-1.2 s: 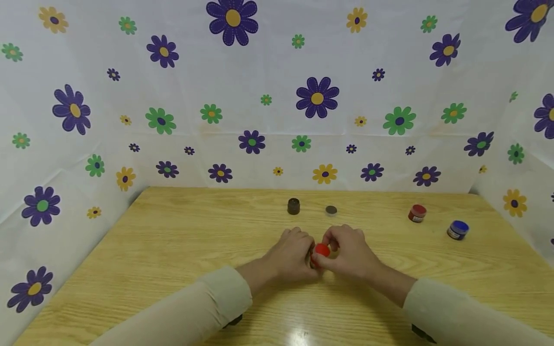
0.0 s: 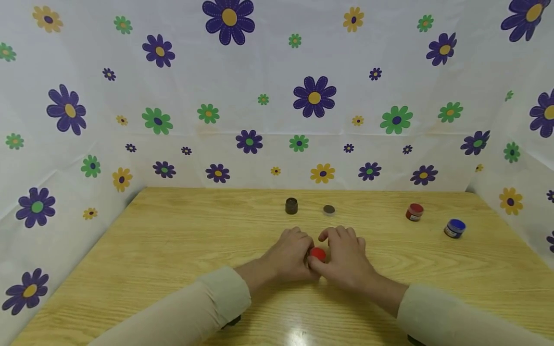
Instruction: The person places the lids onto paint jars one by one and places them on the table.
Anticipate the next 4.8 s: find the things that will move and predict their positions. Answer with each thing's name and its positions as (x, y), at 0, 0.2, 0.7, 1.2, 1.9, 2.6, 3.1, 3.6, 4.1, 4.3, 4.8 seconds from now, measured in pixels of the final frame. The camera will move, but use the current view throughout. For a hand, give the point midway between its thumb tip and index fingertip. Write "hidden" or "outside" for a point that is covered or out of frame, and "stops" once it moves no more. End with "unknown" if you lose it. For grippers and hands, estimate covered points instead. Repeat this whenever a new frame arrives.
bright red paint jar: (315, 259) (315, 258) (311, 247) (312, 249) (315, 252) stops
bright red jar lid: (318, 254) (316, 254) (313, 243) (314, 245) (317, 248) stops
left hand: (303, 260) (302, 257) (300, 245) (300, 245) (304, 248) stops

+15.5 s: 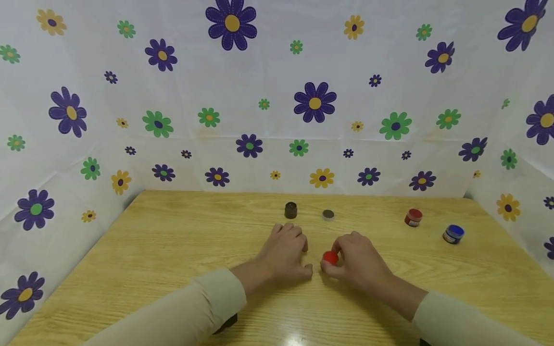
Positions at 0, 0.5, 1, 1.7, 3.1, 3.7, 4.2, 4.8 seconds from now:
bright red paint jar: (330, 262) (349, 254) (375, 247) (416, 240) (423, 243) stops
bright red jar lid: (330, 257) (348, 249) (375, 242) (416, 235) (425, 237) stops
dark brown paint jar: (291, 210) (291, 210) (291, 210) (291, 210) (255, 220) (254, 243) (266, 268) (274, 271)
left hand: (295, 254) (286, 239) (277, 226) (279, 215) (248, 224) (247, 246) (257, 269) (265, 271)
right hand: (317, 255) (334, 248) (359, 240) (397, 236) (368, 225) (325, 218) (316, 215) (320, 219)

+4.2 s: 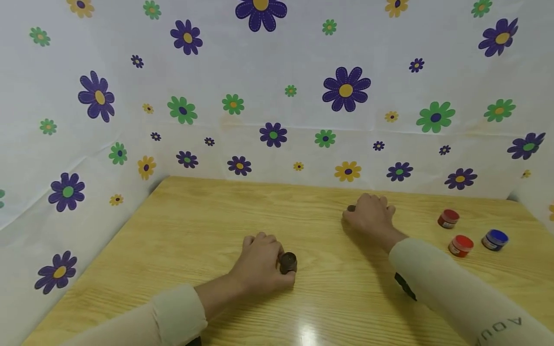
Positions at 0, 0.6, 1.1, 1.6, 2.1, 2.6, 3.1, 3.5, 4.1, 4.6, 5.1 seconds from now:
dark brown paint jar: (288, 263) (297, 267) (304, 271) (315, 275) (326, 275) (328, 275) (329, 277) (332, 274) (330, 273) (329, 265) (330, 268)
dark brown jar lid: (351, 209) (358, 217) (366, 246) (359, 268) (351, 276) (345, 276) (335, 275) (335, 271) (333, 270) (332, 261) (333, 265)
left hand: (278, 263) (286, 266) (293, 270) (303, 272) (313, 271) (317, 269) (317, 272) (318, 270) (320, 269) (317, 262) (317, 265)
right hand: (339, 211) (344, 215) (350, 245) (342, 263) (336, 272) (333, 271) (324, 269) (323, 264) (320, 264) (320, 255) (322, 260)

